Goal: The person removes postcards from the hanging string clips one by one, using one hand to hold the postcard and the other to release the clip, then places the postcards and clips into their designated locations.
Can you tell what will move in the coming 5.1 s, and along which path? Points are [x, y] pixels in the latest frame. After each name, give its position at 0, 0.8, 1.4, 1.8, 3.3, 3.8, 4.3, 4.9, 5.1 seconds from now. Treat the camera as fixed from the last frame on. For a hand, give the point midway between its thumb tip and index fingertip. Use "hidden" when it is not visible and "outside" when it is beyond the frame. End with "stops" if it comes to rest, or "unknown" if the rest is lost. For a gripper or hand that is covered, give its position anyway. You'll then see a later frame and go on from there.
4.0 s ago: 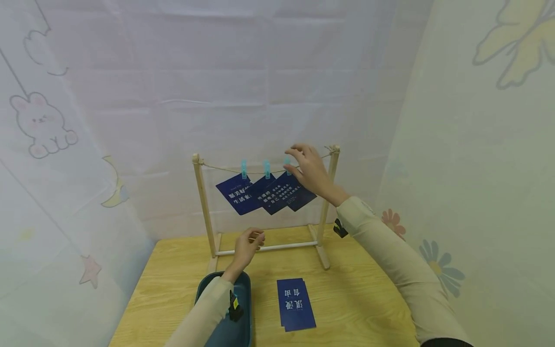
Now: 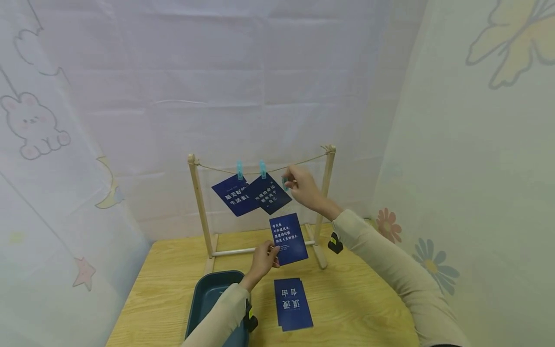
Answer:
blue postcard with four text lines: [289, 239] [294, 275] [292, 293] [292, 298] [287, 296] stops
light blue clothespin: [285, 183] [284, 211] [282, 218] [282, 223] [241, 274] [221, 318] [221, 325] [226, 326] [226, 326]
left hand: [285, 250] [288, 285] [287, 303] [285, 312] [290, 323] unknown
right hand: [293, 181] [289, 211] [288, 217] [287, 219] [239, 277] [224, 324] [222, 331] [226, 318] [231, 305]

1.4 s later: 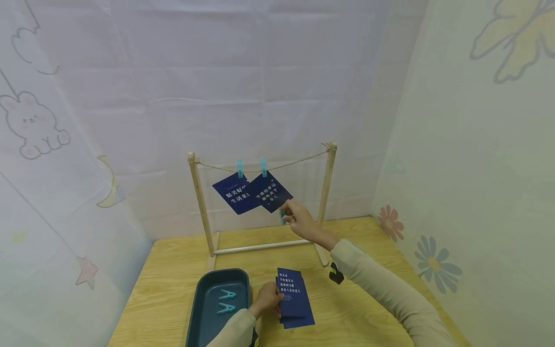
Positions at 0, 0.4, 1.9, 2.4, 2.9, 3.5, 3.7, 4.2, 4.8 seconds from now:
light blue clothespin: [283, 217] [283, 221] [242, 273] [222, 316] [223, 323] [228, 324] stops
left hand: [288, 301] [287, 310] [291, 321] unknown
right hand: [289, 215] [288, 218] [240, 275] [225, 323] [224, 329] [228, 316] [232, 303] [241, 253] [260, 194]

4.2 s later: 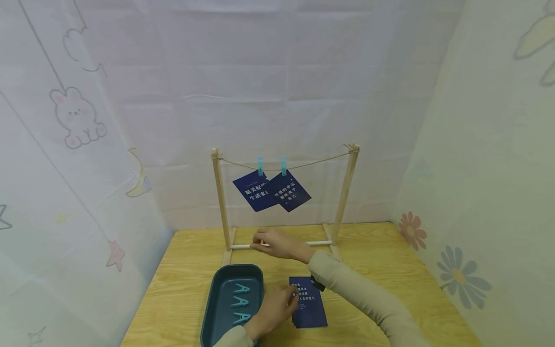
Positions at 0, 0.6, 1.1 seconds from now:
left hand: [304, 298] [289, 234] [282, 207]
right hand: [258, 250] [279, 192] [283, 156]

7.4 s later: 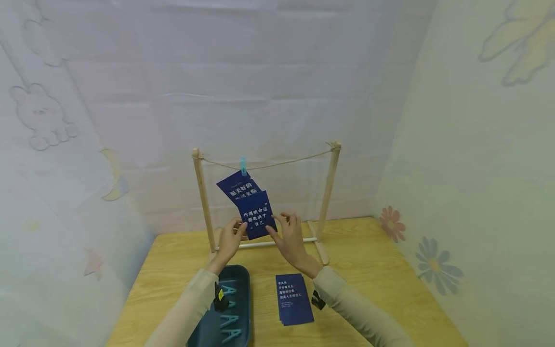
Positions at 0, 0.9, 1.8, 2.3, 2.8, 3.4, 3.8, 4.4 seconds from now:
blue postcard with three text lines: [258, 214] [273, 241] [292, 293] [293, 297] stops
left hand: [253, 224] [263, 243] [256, 236] [254, 231] [250, 221] [242, 206] [242, 204] [245, 208]
right hand: [274, 225] [290, 239] [306, 282] [303, 276] [285, 225] [248, 162] [242, 159] [243, 162]

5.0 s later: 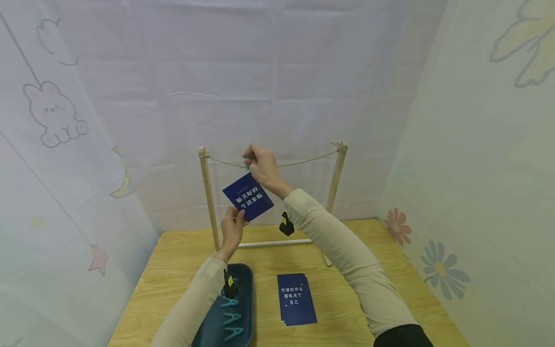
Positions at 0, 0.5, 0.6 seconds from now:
blue postcard with two text lines: [249, 197] [256, 210] [259, 213]
left hand: [248, 212] [255, 224] [258, 226]
right hand: [253, 159] [255, 167] [256, 170]

